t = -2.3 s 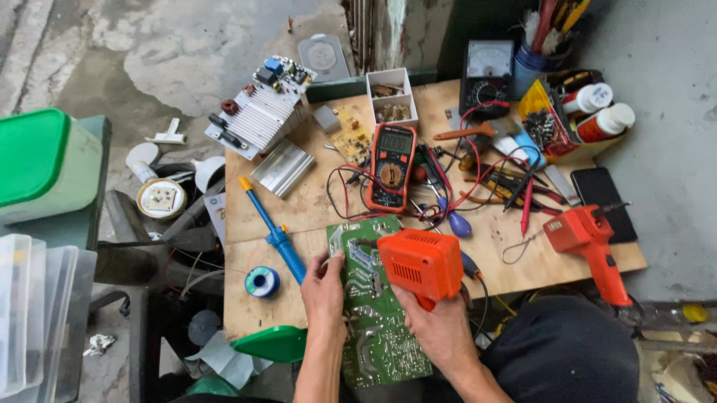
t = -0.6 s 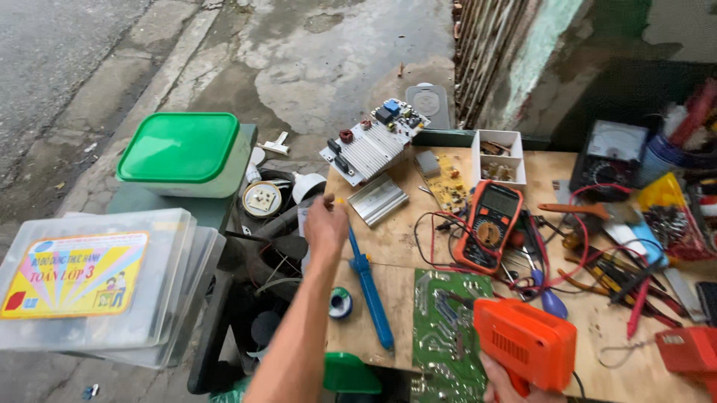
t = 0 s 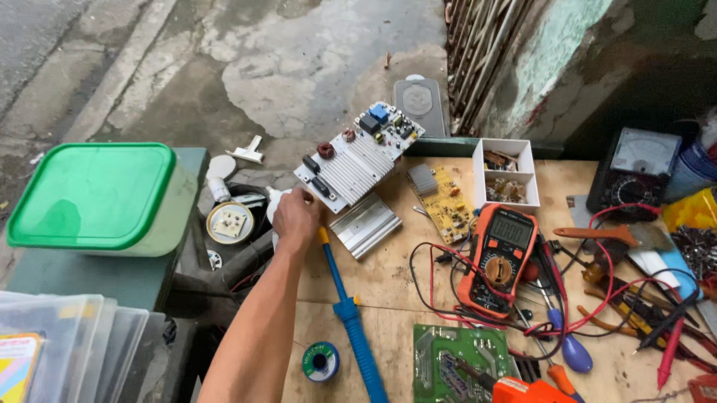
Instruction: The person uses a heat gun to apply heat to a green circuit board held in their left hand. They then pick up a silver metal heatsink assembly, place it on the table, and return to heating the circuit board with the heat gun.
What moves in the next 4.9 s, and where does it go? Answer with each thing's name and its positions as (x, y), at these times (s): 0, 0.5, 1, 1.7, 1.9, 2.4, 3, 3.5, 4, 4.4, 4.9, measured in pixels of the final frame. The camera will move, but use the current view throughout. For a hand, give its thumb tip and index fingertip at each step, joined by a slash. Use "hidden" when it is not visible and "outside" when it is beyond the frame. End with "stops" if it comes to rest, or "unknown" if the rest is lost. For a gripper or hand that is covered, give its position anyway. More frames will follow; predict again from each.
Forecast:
thin solder wire: hidden hidden (281, 357) (271, 337) (273, 337) (272, 337) (273, 332) (276, 331) stops
left hand: (315, 201)/(310, 201) (294, 221)/(296, 216) outside/(435, 393) (420, 377)/(417, 372) (419, 377)/(418, 373) (420, 378)/(417, 372) (421, 377)/(417, 371) (427, 373)/(422, 369) (427, 377)/(423, 377) stops

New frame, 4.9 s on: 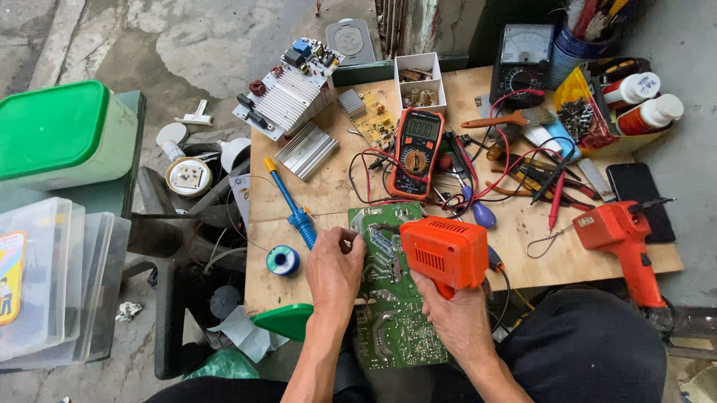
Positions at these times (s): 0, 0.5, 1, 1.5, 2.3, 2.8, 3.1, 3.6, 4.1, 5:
thin solder wire: (230, 217) (230, 218) (230, 218) (225, 224) (239, 229) stops
left hand: (357, 239)/(356, 243) (358, 239)/(357, 242) (359, 236)/(357, 239) (344, 241)/(346, 243) (363, 252)/(357, 250) stops

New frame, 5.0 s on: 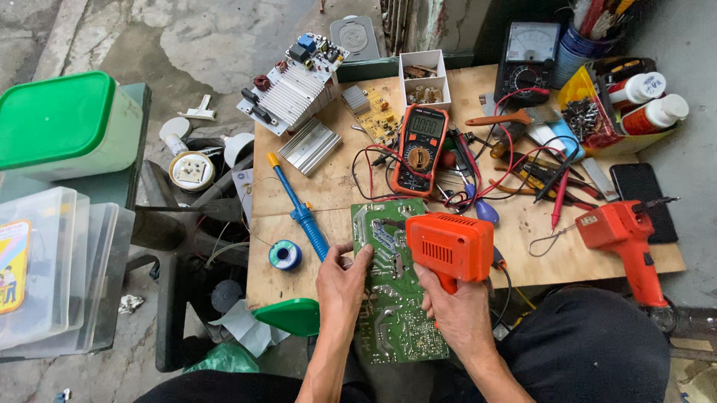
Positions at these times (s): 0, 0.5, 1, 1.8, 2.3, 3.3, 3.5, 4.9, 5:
orange soldering gun: (449, 246) (455, 247) (450, 247) (435, 247) stops
thin solder wire: (243, 223) (243, 223) (243, 223) (232, 200) (227, 206) (226, 202) (225, 203) (216, 201) (212, 203)
left hand: (367, 247)/(360, 248) (367, 247)/(361, 248) (367, 247)/(361, 249) (337, 241)/(343, 244) (346, 236)/(350, 234) (347, 234)/(350, 234) (347, 234)/(350, 234) (333, 237)/(336, 231) (329, 245)/(334, 238)
right hand: (418, 267)/(421, 273) (422, 265)/(424, 278) (419, 266)/(422, 272) (405, 270)/(408, 274) (402, 268)/(407, 279) (403, 268)/(408, 273) stops

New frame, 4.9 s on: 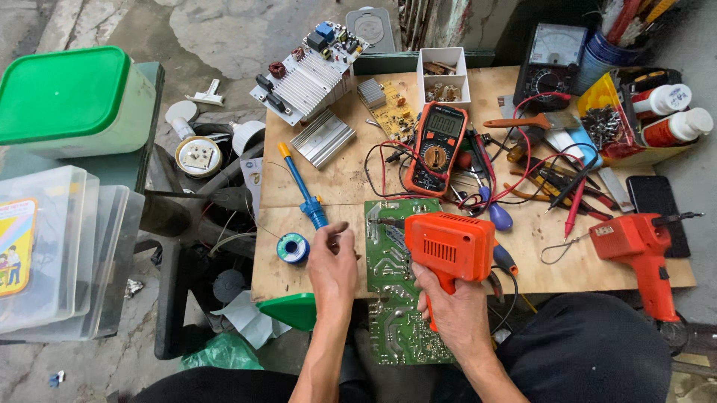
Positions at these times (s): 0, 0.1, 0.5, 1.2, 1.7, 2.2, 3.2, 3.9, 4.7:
thin solder wire: (247, 190) (245, 192) (288, 177) stops
left hand: (346, 232)/(348, 226) (342, 240)/(346, 233) (368, 249)/(370, 257) (368, 246)/(371, 268) (369, 246)/(371, 269) (368, 246)/(371, 267) (368, 246)/(369, 270) (368, 245)/(373, 268) (369, 246)/(375, 266)

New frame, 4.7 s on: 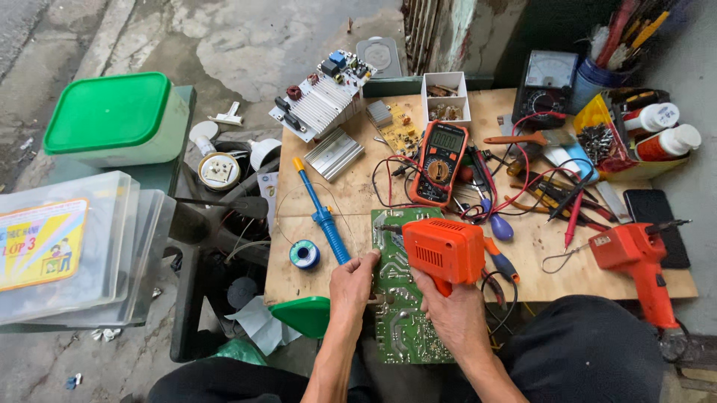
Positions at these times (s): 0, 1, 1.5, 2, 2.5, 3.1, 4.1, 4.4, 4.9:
orange soldering gun: (444, 251) (643, 198) (573, 245) (559, 239) (553, 242) stops
green and white circuit board with heatsink: (410, 287) (415, 285) (415, 287) (413, 287) (412, 289) (408, 287) (401, 309) (402, 317) (403, 321)
left hand: (375, 251)/(381, 270) (378, 251)/(380, 269) (377, 252)/(378, 272) (377, 253)/(373, 276) (374, 252)/(371, 234) (372, 247)/(368, 235) (369, 254)/(364, 239) (371, 257)/(365, 250) (372, 260)/(372, 253)
right hand: (415, 273)/(420, 274) (639, 227)/(647, 191) (565, 266)/(609, 258) (559, 261)/(588, 253) (533, 258)/(530, 249) (436, 254)/(445, 242) (440, 273)/(437, 259) (439, 277)/(436, 269) (439, 279)/(437, 274)

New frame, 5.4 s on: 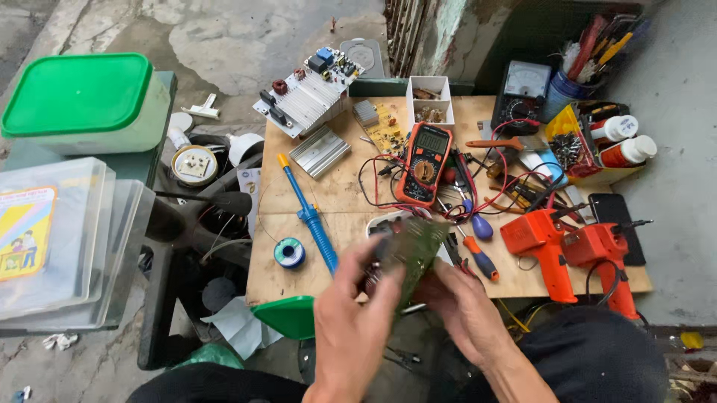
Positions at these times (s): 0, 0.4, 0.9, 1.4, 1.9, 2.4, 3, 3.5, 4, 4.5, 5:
green and white circuit board with heatsink: (412, 264) (395, 304) (415, 251) (413, 248) (399, 255) (403, 260) (413, 255) (403, 248) (397, 253) stops
left hand: (396, 271)/(389, 240) (444, 370)/(463, 343) (326, 300)/(320, 271) (385, 312)/(383, 291) (380, 316)/(367, 294) (381, 319)/(371, 303) (374, 242)/(359, 217) (370, 252)/(355, 238) (370, 261)/(355, 253) stops
right hand: (436, 265)/(415, 264) (457, 246)/(402, 256) (461, 264)/(450, 223) (453, 267)/(449, 226) (437, 269)/(433, 233) (439, 263)/(437, 241) (439, 234)/(427, 213) (428, 214)/(404, 206) (439, 183)/(428, 184) (463, 253)/(463, 248) (465, 248)/(459, 246)

